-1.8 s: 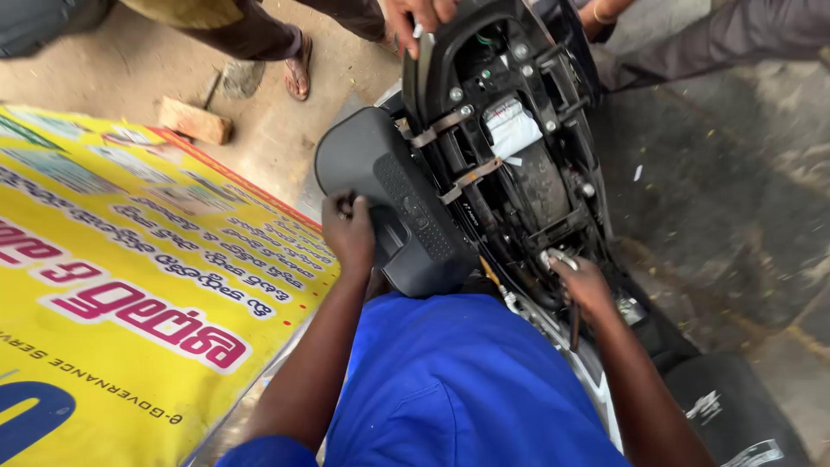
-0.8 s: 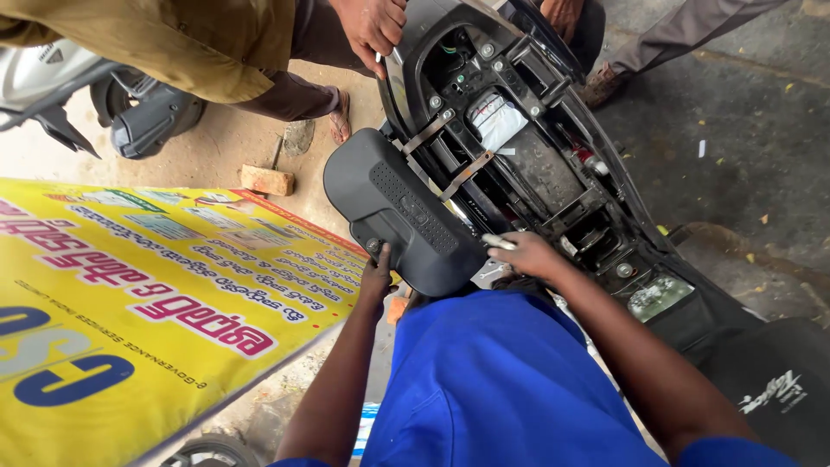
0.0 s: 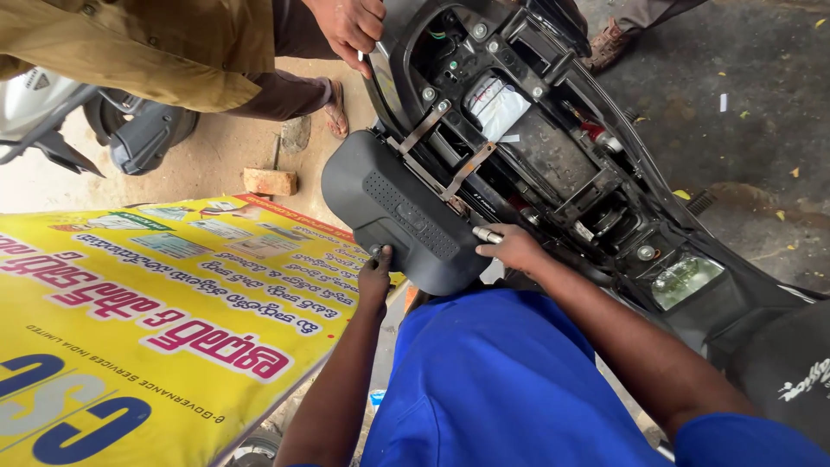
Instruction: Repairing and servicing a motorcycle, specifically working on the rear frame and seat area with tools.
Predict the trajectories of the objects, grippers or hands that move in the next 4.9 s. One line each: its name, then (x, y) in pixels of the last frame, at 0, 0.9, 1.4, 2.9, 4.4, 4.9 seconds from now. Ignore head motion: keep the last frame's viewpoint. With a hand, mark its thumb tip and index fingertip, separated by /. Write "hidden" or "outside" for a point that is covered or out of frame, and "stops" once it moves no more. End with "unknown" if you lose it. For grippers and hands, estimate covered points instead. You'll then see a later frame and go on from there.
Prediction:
silver socket wrench: (493, 236) (586, 253) (596, 259) hidden hidden hidden
left hand: (387, 247)/(387, 260) (381, 271)/(375, 261) (565, 247)/(571, 234) (435, 167)/(422, 145) (411, 172)/(390, 142) (407, 174)/(390, 148)
right hand: (479, 252)/(480, 229) (563, 225)/(563, 222) (567, 278)/(580, 244) unknown

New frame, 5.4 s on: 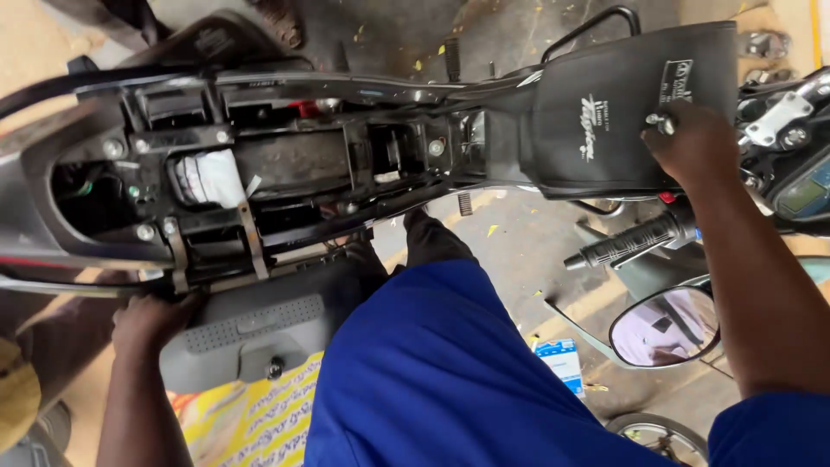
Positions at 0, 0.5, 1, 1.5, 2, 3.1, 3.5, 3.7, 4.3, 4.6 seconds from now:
silver socket wrench: (667, 125) (680, 119) (428, 170) (182, 221) (239, 225) (153, 204) (223, 242) (216, 243) (183, 195) (155, 193)
left hand: (204, 293)/(168, 298) (203, 291)/(171, 293) (213, 287)/(184, 283) (214, 287)/(182, 292) (218, 283)/(180, 280) (196, 263)/(193, 260) (192, 267)/(190, 265) (190, 269)/(185, 267) (194, 269)/(186, 263) (192, 264)/(187, 260)
right hand: (645, 134)/(661, 116) (665, 129)/(684, 101) (535, 123)/(538, 122) (173, 232)/(196, 217) (194, 233)/(190, 221) (160, 231)/(187, 212) (161, 220)/(186, 235) (150, 211)/(169, 230) (190, 211)/(192, 207) (164, 212)/(179, 195)

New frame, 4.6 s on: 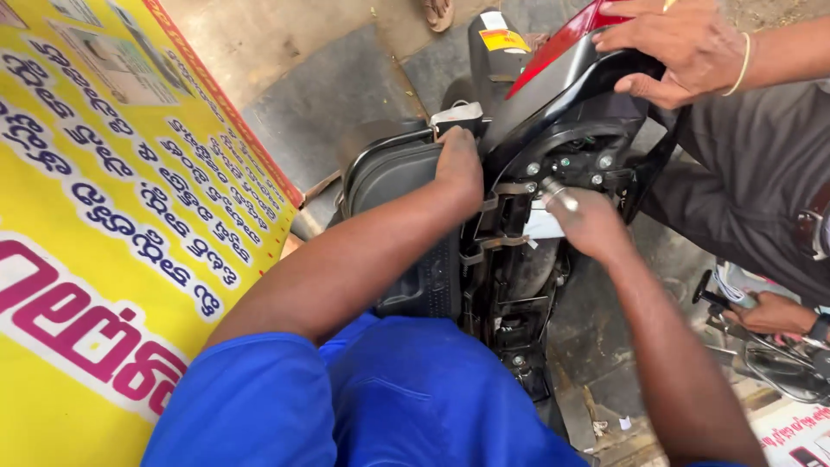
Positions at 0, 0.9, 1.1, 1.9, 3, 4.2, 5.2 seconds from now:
silver socket wrench: (563, 198) (558, 204) (527, 244) (632, 176) hidden (522, 240) (525, 242)
left hand: (465, 180)/(459, 163) (464, 178)/(458, 155) (461, 186)/(457, 160) (463, 185)/(457, 161) (452, 195)/(453, 169) (452, 200)/(452, 171) (453, 202)/(452, 172)
right hand: (546, 202)/(551, 210) (542, 203)/(546, 211) (535, 191)/(526, 211) (602, 186)/(616, 184) (646, 234)/(654, 228) (524, 194)/(526, 202) (523, 194)/(526, 202)

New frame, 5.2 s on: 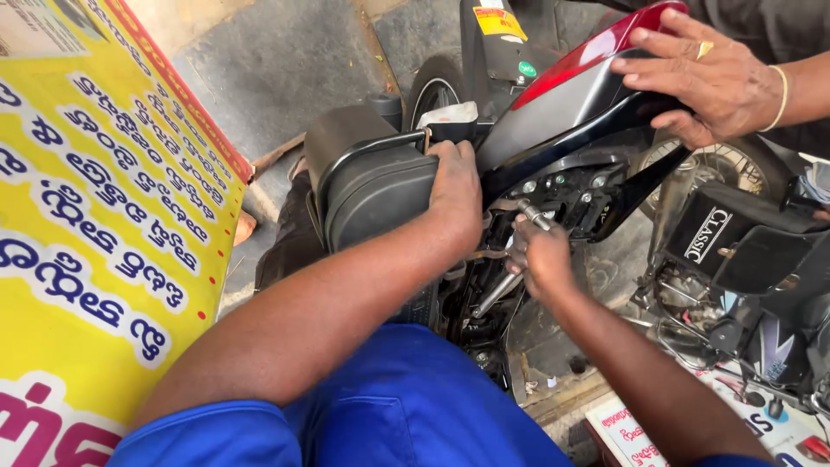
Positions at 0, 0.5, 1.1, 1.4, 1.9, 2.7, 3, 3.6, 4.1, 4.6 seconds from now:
silver socket wrench: (516, 266) (520, 262) (551, 227) (533, 226) (534, 216) (534, 222) (539, 219) (535, 218) (541, 215) (544, 223)
left hand: (446, 221)/(446, 184) (448, 222)/(451, 185) (473, 218)/(450, 183) (448, 212)/(445, 182) (442, 215)/(446, 185) stops
right hand: (518, 214)/(521, 224) (519, 215)/(521, 222) (534, 228)/(534, 231) (513, 221)/(514, 219) (548, 229)/(548, 217) (522, 224)/(524, 215) (536, 226)/(543, 220) (520, 220)/(521, 213) (528, 221)/(529, 222) (524, 224)/(526, 221)

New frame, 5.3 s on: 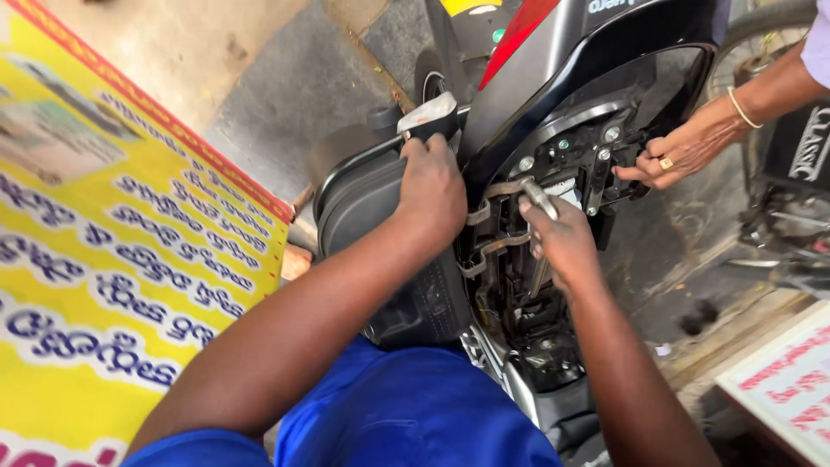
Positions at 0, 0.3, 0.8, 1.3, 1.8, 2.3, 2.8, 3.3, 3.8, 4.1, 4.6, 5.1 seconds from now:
silver socket wrench: (543, 231) (533, 235) (537, 230) (532, 225) (536, 241) (518, 248) (483, 239) (472, 249) (527, 218) (474, 239) (471, 244) (478, 244)
left hand: (450, 191)/(435, 174) (442, 213)/(432, 188) (443, 210)/(430, 192) (451, 213)/(445, 178) (483, 224)/(490, 166) (549, 225)/(510, 226) (526, 199)/(483, 198) (507, 180)/(465, 173) (509, 177)/(498, 190) (513, 199)/(491, 183) (521, 188)/(506, 173) (514, 182)/(500, 167)
right hand: (524, 205)/(523, 207) (519, 233)/(522, 224) (522, 226)/(522, 229) (518, 223)/(517, 225) (525, 224)/(516, 214) (504, 269)/(514, 247) (483, 241)/(466, 228) (491, 256)/(468, 267) (563, 247)/(560, 235) (472, 262)/(443, 259) (466, 245)/(432, 243) (482, 249)/(458, 267)

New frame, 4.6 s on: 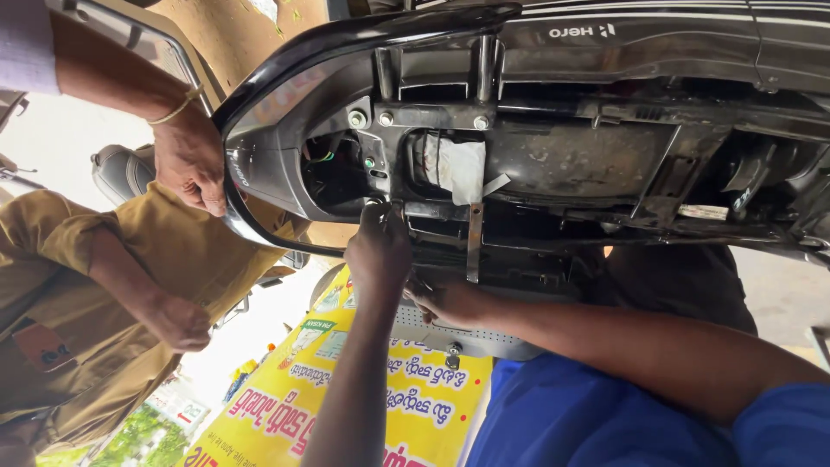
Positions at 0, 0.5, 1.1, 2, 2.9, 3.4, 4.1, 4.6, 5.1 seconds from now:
silver socket wrench: (415, 282) (418, 278) (414, 240) (393, 237) (478, 246) (470, 273) (420, 210) (474, 245) (445, 202)
left hand: (395, 212)/(387, 209) (396, 207)/(388, 205) (380, 219)/(387, 216) (376, 214)/(390, 214) (431, 286)/(413, 270) (439, 288)/(420, 267) (433, 261)/(422, 237) (420, 260)/(418, 239) (417, 247)/(416, 225)
right hand: (409, 287)/(407, 297) (413, 285)/(428, 302) (433, 250)/(446, 229) (423, 250)/(428, 231) (463, 244)/(483, 248) (410, 234)/(433, 246) (423, 226)/(424, 197) (416, 205)/(422, 215) (430, 203)/(440, 195)

